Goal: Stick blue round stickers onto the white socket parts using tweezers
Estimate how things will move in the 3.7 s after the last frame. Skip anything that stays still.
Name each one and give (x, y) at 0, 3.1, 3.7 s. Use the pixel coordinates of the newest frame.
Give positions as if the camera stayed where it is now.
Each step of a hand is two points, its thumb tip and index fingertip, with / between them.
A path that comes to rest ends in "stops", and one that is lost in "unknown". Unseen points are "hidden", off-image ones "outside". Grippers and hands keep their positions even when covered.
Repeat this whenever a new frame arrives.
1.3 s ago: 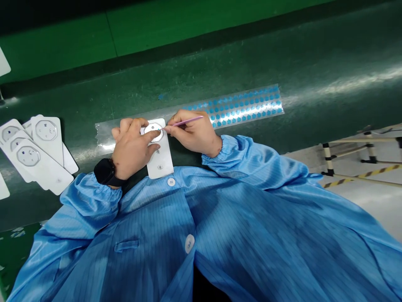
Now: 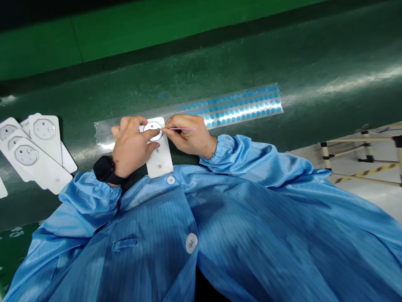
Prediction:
pink tweezers: (175, 129) (198, 84) (187, 100)
white panel with round socket: (158, 148) outside outside
white panel with round socket: (40, 166) (88, 127) (152, 153)
blue round sticker: hidden (178, 115) (167, 131)
left hand: (153, 141)/(159, 136) (82, 108)/(38, 72) (142, 142)/(132, 132)
right hand: (158, 132)/(166, 136) (177, 93)/(185, 99) (159, 112)/(172, 116)

